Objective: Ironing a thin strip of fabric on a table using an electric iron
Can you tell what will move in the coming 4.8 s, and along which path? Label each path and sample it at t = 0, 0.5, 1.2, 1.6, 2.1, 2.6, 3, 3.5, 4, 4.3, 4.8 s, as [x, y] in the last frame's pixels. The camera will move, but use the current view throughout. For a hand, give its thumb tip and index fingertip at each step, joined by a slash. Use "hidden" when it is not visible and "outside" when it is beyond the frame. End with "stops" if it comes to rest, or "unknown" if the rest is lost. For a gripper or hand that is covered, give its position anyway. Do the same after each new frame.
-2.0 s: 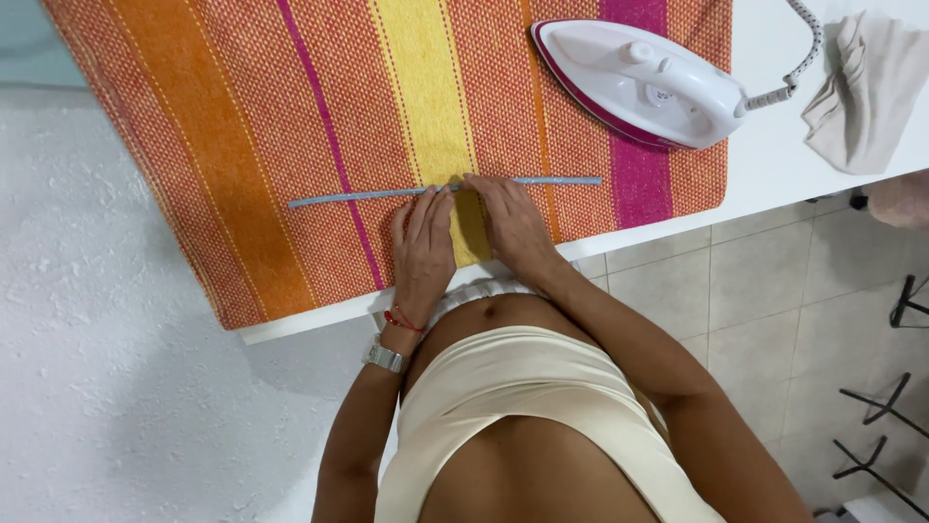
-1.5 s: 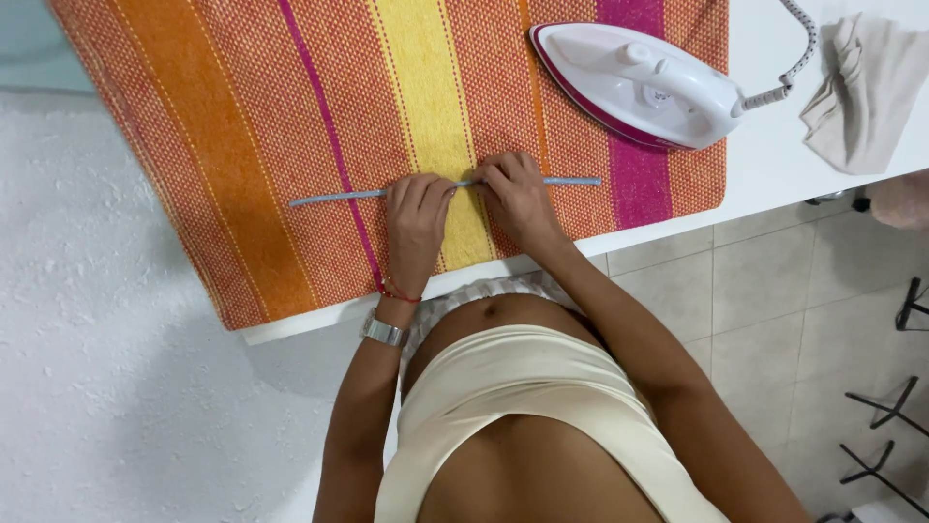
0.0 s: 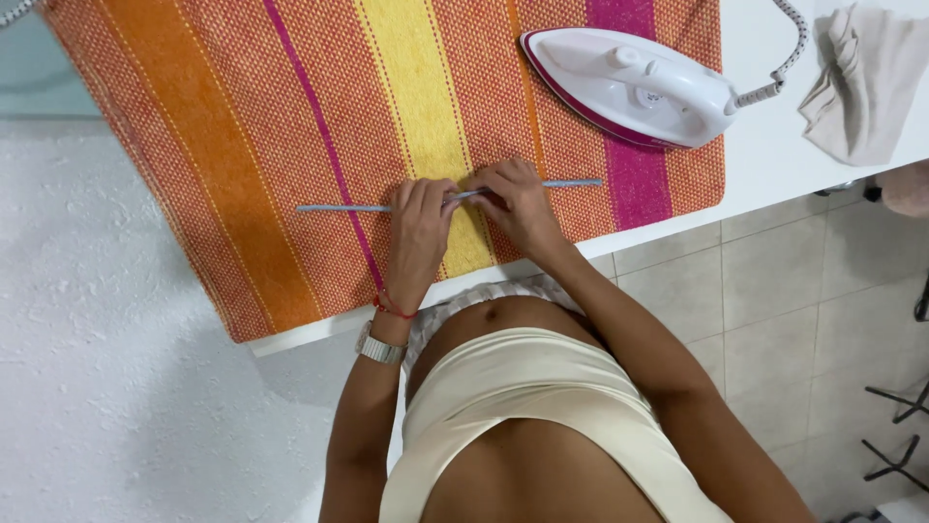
white and magenta electric iron: [631, 87] [631, 87] [631, 87] [631, 87] [631, 87] [631, 87] [631, 87] [627, 84] [591, 207] [577, 206] [557, 206]
thin light blue fabric strip: [454, 196] [457, 208] [457, 213] [456, 215] [454, 216] [441, 202] [440, 199] [438, 201] [433, 202] stops
left hand: [461, 204]/[458, 200] [462, 210]/[460, 212] [460, 216]/[457, 215] [460, 217]/[459, 213] [458, 219]/[455, 216] [438, 205]/[435, 205] stops
right hand: [467, 200]/[469, 191] [471, 210]/[472, 204] [472, 213]/[472, 207] [471, 216]/[475, 211] [471, 216]/[470, 209] [533, 187]/[535, 178] [609, 147]/[616, 134] [624, 99]/[658, 87] [592, 234]/[615, 212] [575, 236]/[600, 215] [551, 236]/[575, 215]

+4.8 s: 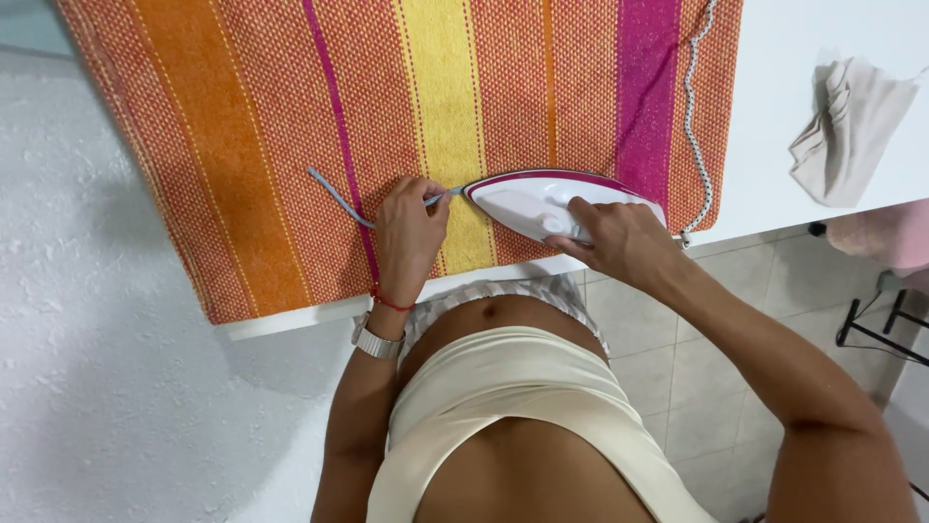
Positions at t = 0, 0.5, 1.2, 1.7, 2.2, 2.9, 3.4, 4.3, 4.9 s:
white and magenta electric iron: [566, 212] [552, 207] [551, 206] [551, 206] [540, 204] stops
thin light blue fabric strip: [438, 196] [438, 193] [437, 191] [437, 191] [430, 191] [418, 192] stops
left hand: [445, 196]/[441, 198] [438, 199]/[436, 201] [431, 197]/[428, 200] [429, 199]/[425, 202] [415, 201]/[409, 204] [403, 204]/[397, 205] [302, 226]/[306, 205] [380, 197]/[380, 195] [387, 197]/[385, 194]
right hand: [557, 241]/[581, 224] [541, 239]/[565, 220] [541, 237]/[566, 221] [541, 239]/[567, 220] [528, 237]/[552, 219] [516, 235]/[541, 216] [512, 244]/[532, 203] [416, 256]/[404, 200] [418, 257]/[406, 201]

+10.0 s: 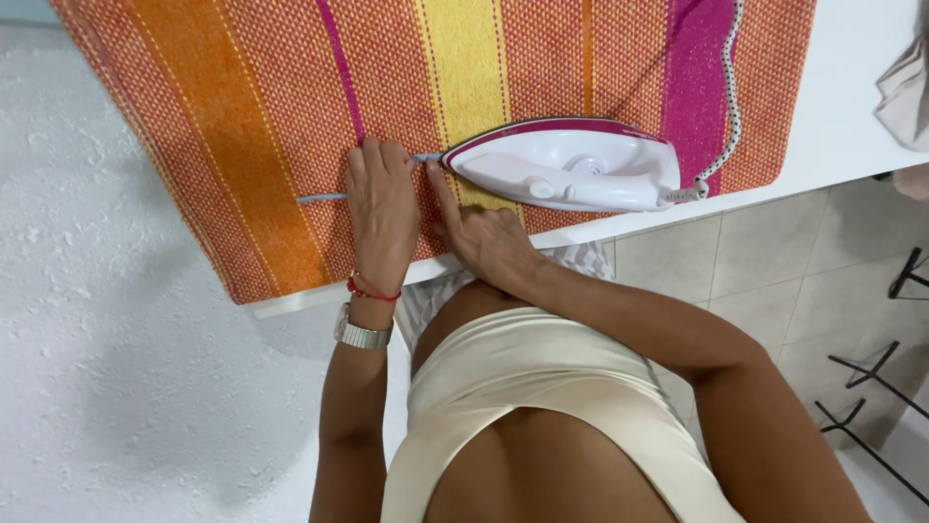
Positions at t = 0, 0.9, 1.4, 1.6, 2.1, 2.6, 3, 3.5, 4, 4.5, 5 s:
white and magenta electric iron: [565, 166] [565, 166] [563, 166] [563, 167] [543, 166] [539, 168] [528, 168] [521, 170] [508, 169] stops
thin light blue fabric strip: [433, 157] [435, 157] [433, 157] [431, 157] [414, 158] [411, 158] [401, 160] [393, 162] [382, 159] stops
left hand: [413, 161]/[404, 170] [425, 156]/[410, 164] [422, 157]/[407, 168] [422, 157]/[406, 168] [416, 158]/[402, 166] [401, 160]/[391, 166] [391, 163]/[382, 168] [380, 164]/[376, 167] [368, 169]/[365, 169] [349, 174]/[342, 168] [340, 175]/[335, 162]
right hand: [445, 227]/[437, 166] [440, 228]/[436, 164] [547, 199]/[558, 154] [560, 213]/[584, 178] [526, 209]/[554, 186] [520, 212]/[548, 189] [512, 212]/[536, 191] [505, 214]/[529, 191] [493, 214]/[519, 192] stops

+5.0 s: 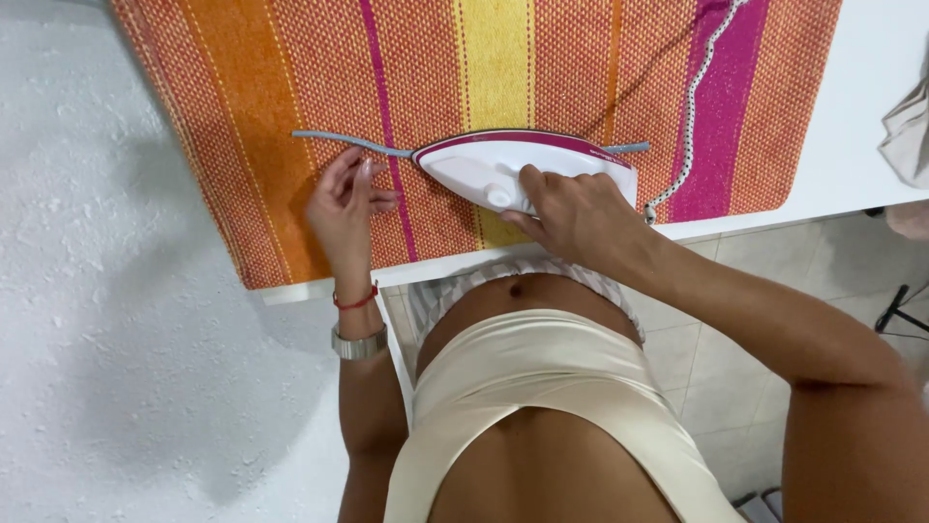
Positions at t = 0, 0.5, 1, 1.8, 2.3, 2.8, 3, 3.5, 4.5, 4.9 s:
white and magenta electric iron: [527, 174] [525, 174] [526, 175] [544, 185] [593, 172] [634, 176] [666, 129] [699, 59] stops
thin light blue fabric strip: [405, 154] [404, 153] [406, 154] [427, 154] [468, 154] [462, 154] [462, 154] [469, 156] [499, 163] [544, 180]
left hand: [363, 165]/[359, 152] [390, 158]/[387, 146] [386, 158]/[386, 148] [386, 152]/[385, 154] [385, 152]/[383, 153] [385, 154]/[380, 158] [383, 155]/[382, 154] [381, 165]/[374, 166] [409, 153]/[407, 143] [593, 185]/[599, 176]
right hand: [512, 213]/[537, 193] [510, 215]/[538, 196] [513, 214]/[540, 197] [530, 222]/[557, 203] [582, 208]/[612, 192] [630, 204]/[662, 185] [665, 148]/[698, 124] [603, 154]/[611, 132] [642, 185]/[643, 178] [667, 201]/[664, 189]

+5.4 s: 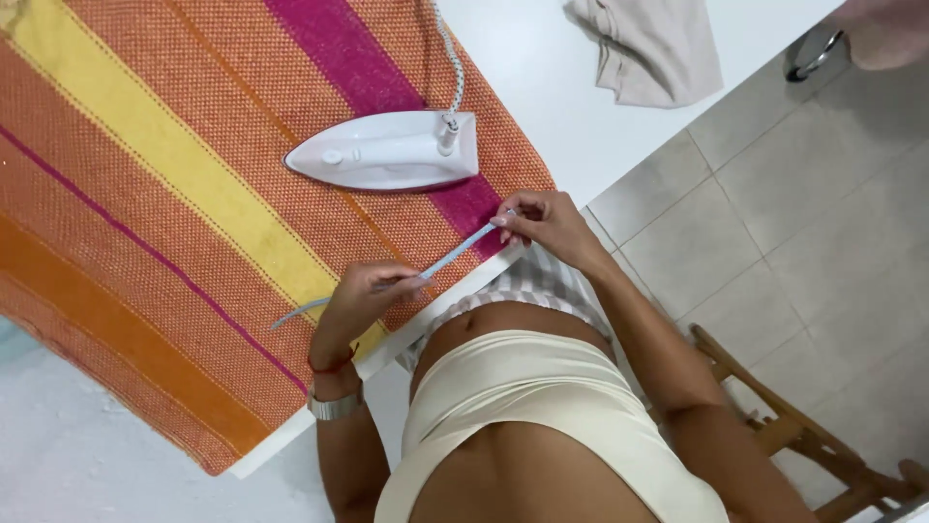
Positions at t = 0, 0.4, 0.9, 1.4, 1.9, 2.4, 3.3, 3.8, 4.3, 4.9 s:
thin light blue fabric strip: [418, 280] [407, 277] [399, 261] [392, 258] [366, 266] [361, 273] [372, 260] stops
left hand: [423, 285]/[428, 285] [380, 300]/[390, 296] [311, 330]/[323, 331] [292, 328]/[293, 329] [333, 287]/[323, 295] stops
right hand: [497, 222]/[495, 220] [515, 198]/[514, 198] [509, 175]/[513, 184] [519, 135]/[527, 113] [367, 171]/[362, 130] [374, 278]/[364, 273] [364, 286]/[355, 289] stops

